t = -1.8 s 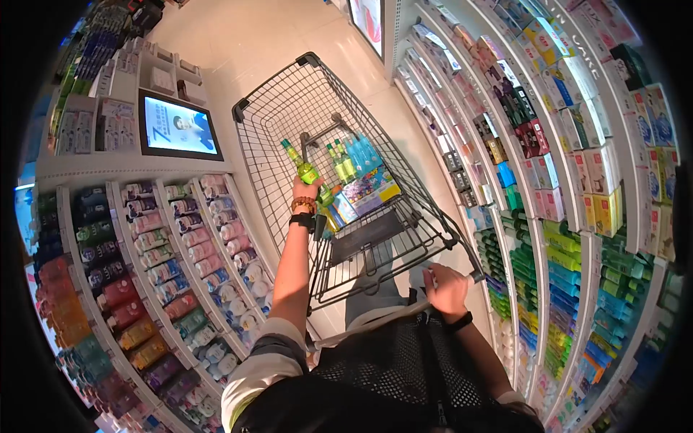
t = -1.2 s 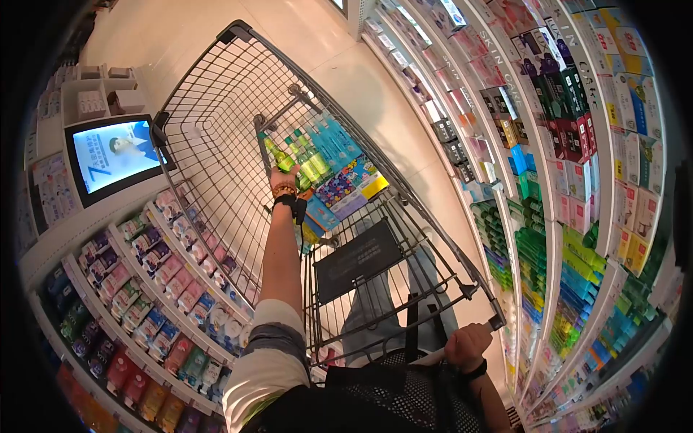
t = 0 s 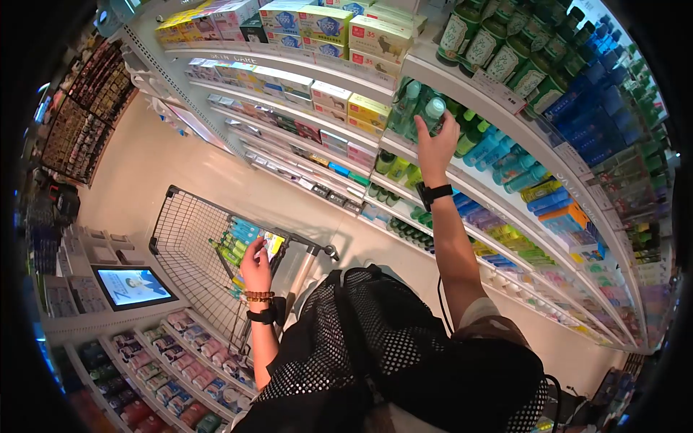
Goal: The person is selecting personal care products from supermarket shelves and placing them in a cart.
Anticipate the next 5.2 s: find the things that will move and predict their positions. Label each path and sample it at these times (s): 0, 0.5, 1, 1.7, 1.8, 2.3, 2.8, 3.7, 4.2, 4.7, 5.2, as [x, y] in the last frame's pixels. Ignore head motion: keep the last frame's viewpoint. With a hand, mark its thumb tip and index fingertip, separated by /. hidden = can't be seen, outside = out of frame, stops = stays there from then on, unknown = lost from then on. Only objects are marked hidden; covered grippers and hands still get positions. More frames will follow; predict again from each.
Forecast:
wire shopping cart: [225, 260] [225, 260] [225, 260] [204, 257] [202, 252] [204, 247] [222, 251] stops
clear mint-capped bottle: [429, 117] [373, 190] [290, 221] [217, 265] [222, 267] [225, 264] hidden hidden hidden hidden hidden
clear mint-capped bottle: [405, 106] [405, 106] [405, 106] hidden hidden hidden hidden [433, 154] [343, 208] [266, 257] [310, 210]
left hand: [267, 248]/[266, 237] [356, 232]/[351, 198] [276, 227]/[307, 229] [220, 266]/[218, 273] [223, 265]/[223, 273] [231, 271]/[230, 270] [232, 275]/[234, 271] [260, 242]/[258, 231] [340, 241]/[335, 213] [256, 257]/[280, 243] [273, 266]/[269, 254]
right hand: [418, 127]/[442, 116] [379, 174]/[376, 158] [304, 207]/[307, 173] [281, 276]/[276, 266] [284, 275]/[279, 266] [285, 275]/[279, 266] [319, 220]/[314, 203] [431, 156]/[452, 143] [355, 189]/[348, 173] [277, 223]/[276, 201] [324, 201]/[334, 180]

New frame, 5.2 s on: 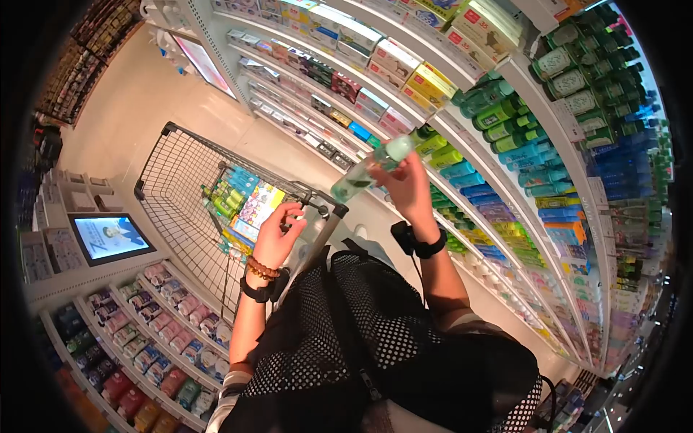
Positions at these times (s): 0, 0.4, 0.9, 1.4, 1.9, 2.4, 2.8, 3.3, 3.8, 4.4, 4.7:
wire shopping cart: [222, 206] [233, 210] [236, 218] [235, 217] [229, 236] [224, 206] [226, 200] [248, 209] stops
clear mint-capped bottle: hidden hidden hidden hidden hidden [220, 216] [225, 220] [279, 194] [456, 217] [512, 125] [500, 112]
clear mint-capped bottle: [370, 170] [488, 118] [473, 95] [468, 94] [472, 99] hidden hidden hidden [474, 92] stops
left hand: [298, 227]/[293, 212] [310, 250]/[308, 241] [313, 255]/[311, 244] [313, 256]/[313, 244] [325, 266]/[325, 253] [228, 229]/[225, 229] [233, 224]/[228, 230] [297, 222]/[283, 209] [430, 239]/[427, 214] [357, 248]/[349, 237] [357, 248]/[351, 235]
right hand: [390, 164]/[404, 143] [483, 118]/[507, 108] [473, 97]/[486, 85] [481, 88]/[490, 80] [507, 116]/[511, 105] [330, 260]/[330, 256] [332, 262]/[333, 255] [341, 233]/[339, 206] [460, 206]/[461, 185] [500, 116]/[512, 106] [489, 104]/[498, 95]

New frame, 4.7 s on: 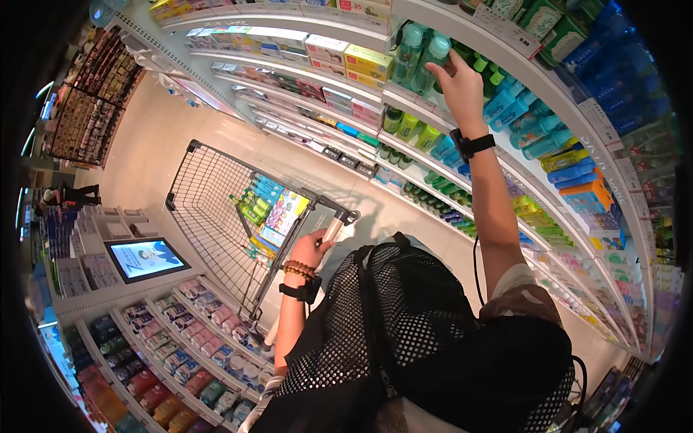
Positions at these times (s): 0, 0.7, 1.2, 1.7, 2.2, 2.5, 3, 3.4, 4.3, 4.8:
wire shopping cart: [244, 219] [248, 222] [239, 212] [251, 189] [264, 176] [249, 213] [267, 221] stops
large lime-green bottle: [245, 210] [245, 210] [245, 210] [266, 213] [273, 183] [379, 191] [502, 121] [470, 90] [455, 86] [453, 82]
clear mint-capped bottle: [429, 66] [444, 69] stops
left hand: [335, 243]/[331, 231] [344, 243]/[342, 239] [277, 223]/[282, 224] [274, 212]/[264, 223] [285, 213]/[275, 202] [385, 219]/[377, 184] [359, 234]/[346, 213] [357, 237]/[351, 217] [359, 237]/[357, 220] [360, 239]/[357, 222]
right hand: [430, 65]/[443, 51] [454, 88]/[457, 79] [354, 230]/[352, 223] [354, 228]/[350, 224] [339, 220]/[338, 200] [387, 188]/[394, 172] [481, 123]/[505, 103] [457, 98]/[478, 79] [447, 80]/[471, 73] [454, 85]/[474, 73]

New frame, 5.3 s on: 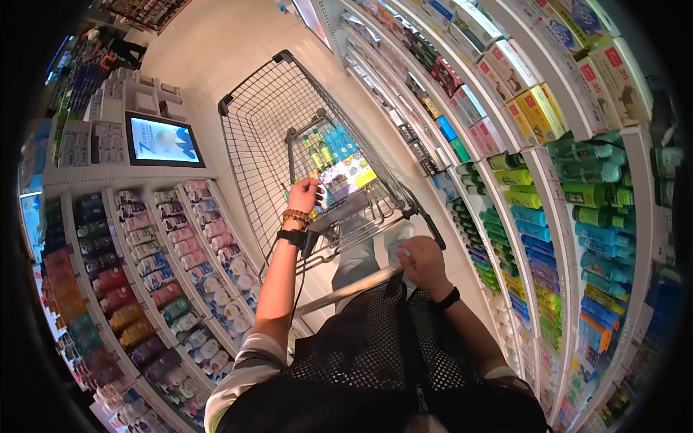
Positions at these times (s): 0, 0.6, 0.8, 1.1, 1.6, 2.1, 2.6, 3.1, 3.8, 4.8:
wire shopping cart: [312, 168] [316, 140] [312, 143] [313, 158] [313, 158] [313, 158] [313, 158] [313, 158] [312, 148] [336, 124]
slim green bottle with pale label: [316, 156] [312, 142] [304, 134] [389, 194] [513, 288] [609, 259] [600, 217] stops
slim green bottle with pale label: [325, 152] [325, 152] [325, 152] [325, 152] [325, 152] [325, 152] [325, 152] [325, 152] [325, 152] [368, 142]
left hand: [316, 182]/[321, 184] [320, 151]/[308, 154] [317, 149]/[308, 148] [389, 213]/[375, 191] [485, 301]/[499, 272] [434, 239]/[438, 213] [402, 233]/[403, 215] [401, 226]/[403, 208] [304, 171]/[305, 171] [360, 184]/[366, 156]
right hand: [402, 258]/[407, 255] [395, 250]/[403, 252] [392, 247]/[400, 254] [418, 231]/[420, 219] [539, 283]/[528, 272] [610, 258]/[612, 260] [605, 212]/[608, 217] [601, 211]/[604, 216] [415, 233]/[424, 218] [402, 221]/[417, 196]

